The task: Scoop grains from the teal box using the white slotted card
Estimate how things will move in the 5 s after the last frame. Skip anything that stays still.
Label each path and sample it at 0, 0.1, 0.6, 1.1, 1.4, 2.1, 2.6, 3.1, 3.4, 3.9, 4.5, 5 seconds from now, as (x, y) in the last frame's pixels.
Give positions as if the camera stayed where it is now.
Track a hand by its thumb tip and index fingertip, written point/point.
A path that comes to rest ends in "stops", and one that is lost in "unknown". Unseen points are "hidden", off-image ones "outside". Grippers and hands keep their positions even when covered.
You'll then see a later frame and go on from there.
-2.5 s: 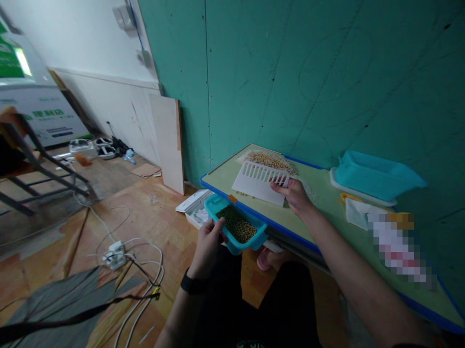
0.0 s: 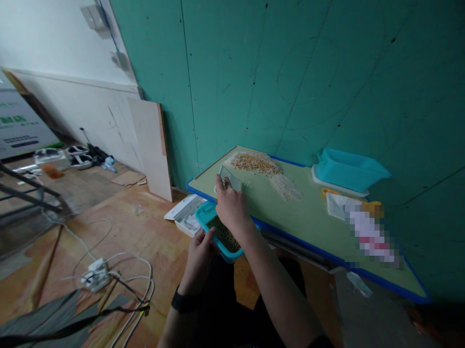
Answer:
white slotted card: (230, 179) (231, 179) (232, 176) (235, 171) (242, 168) (271, 170) (243, 165) (239, 169) (237, 171) (238, 169) (234, 174) (234, 178)
right hand: (221, 192)/(217, 175) (222, 191)/(218, 174) (228, 193)/(223, 170) (229, 186)/(225, 165) (238, 182)/(234, 164) (275, 186)/(271, 164) (246, 165)/(250, 164) (244, 170)/(247, 165) (243, 171)/(245, 166) (243, 168)/(246, 165) (239, 170)/(240, 169) (240, 176)/(243, 174)

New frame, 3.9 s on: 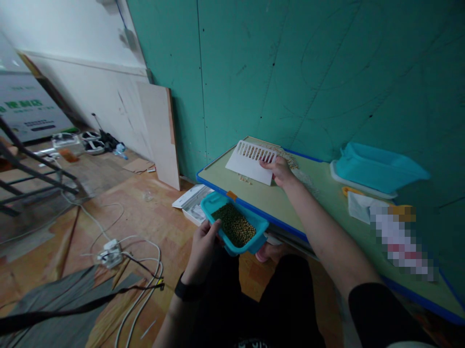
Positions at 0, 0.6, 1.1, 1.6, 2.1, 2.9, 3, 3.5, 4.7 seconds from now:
white slotted card: (251, 161) (247, 166) (247, 170) (256, 183) (260, 185) (239, 170) (250, 170) (278, 174) (310, 206)
right hand: (257, 161)/(260, 157) (254, 162)/(254, 161) (254, 169)/(256, 166) (264, 184)/(265, 179) (264, 188)/(266, 185) (224, 172)/(221, 165) (236, 174)/(232, 165) (288, 189)/(272, 174) (324, 215)/(314, 206)

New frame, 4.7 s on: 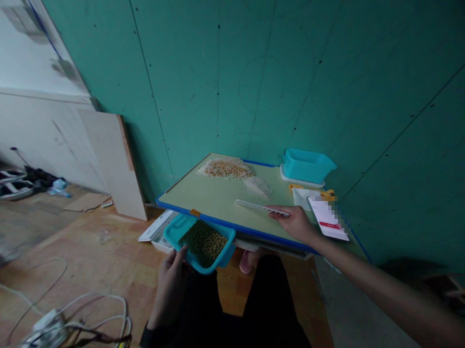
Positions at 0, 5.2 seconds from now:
white slotted card: (262, 208) (296, 176)
left hand: (189, 245)/(187, 253) (212, 269)/(215, 263)
right hand: (271, 213)/(264, 207) (303, 174)/(308, 181)

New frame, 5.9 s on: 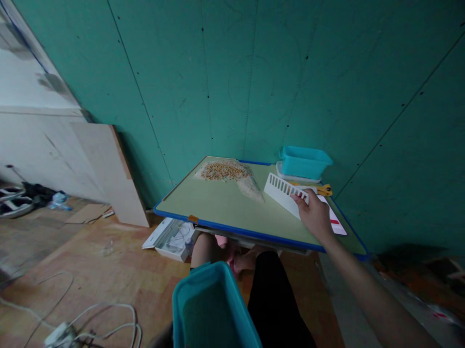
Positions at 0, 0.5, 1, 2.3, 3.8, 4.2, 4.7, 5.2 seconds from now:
white slotted card: (286, 195) (288, 205) (271, 197) (270, 193) (255, 191) (236, 200) (227, 209) (223, 204)
teal box for rice: (223, 286) (227, 269) (228, 254) (225, 250) (219, 249) (217, 248) (217, 248) (212, 248)
white rice grains: (250, 189) (250, 189) (242, 188) (223, 207) (223, 207) (211, 215) (196, 235) (208, 252)
right hand: (296, 195)/(297, 194) (299, 208)/(303, 209) (280, 198)/(283, 201) (277, 192)/(279, 191) (261, 187)/(267, 186) (242, 193)/(248, 191) (233, 202)/(239, 199) (228, 196)/(234, 193)

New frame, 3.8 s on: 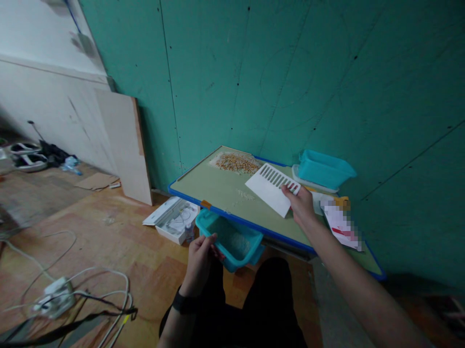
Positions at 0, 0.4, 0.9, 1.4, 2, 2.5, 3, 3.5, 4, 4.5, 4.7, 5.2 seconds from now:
white slotted card: (272, 189) (252, 193) (243, 200) (239, 195) (243, 196) (273, 200) (303, 204) (277, 186) (263, 180) (253, 187) (253, 175) (248, 190)
white rice grains: (245, 195) (236, 201) (224, 218) (226, 238) (230, 242) (232, 244) (237, 245) stops
right hand: (281, 186)/(285, 185) (261, 188)/(265, 187) (253, 194)/(256, 193) (247, 188)/(251, 186) (253, 190)/(256, 187) unknown

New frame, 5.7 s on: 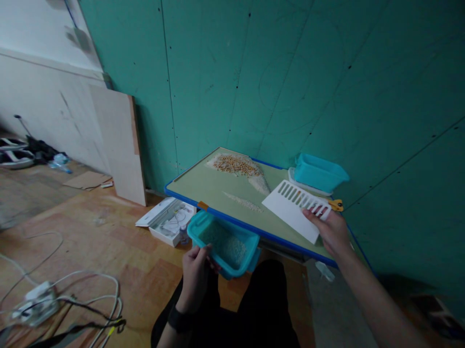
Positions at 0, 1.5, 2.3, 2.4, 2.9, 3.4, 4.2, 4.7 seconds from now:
white slotted card: hidden (270, 206) (259, 198) (250, 198) (247, 203) (283, 207) (242, 202) (237, 202)
teal box for rice: (224, 244) (223, 243) (220, 238) (219, 238) stops
white rice grains: (233, 249) (231, 247) (228, 243) (227, 243) (225, 243) (226, 244) (224, 241) (224, 241)
left hand: (212, 243)/(209, 260) (210, 239)/(208, 256) (206, 236)/(203, 251) (206, 234)/(203, 250) (205, 232)/(203, 248) (206, 234)/(204, 250) (203, 230)/(201, 246) (203, 230)/(201, 245)

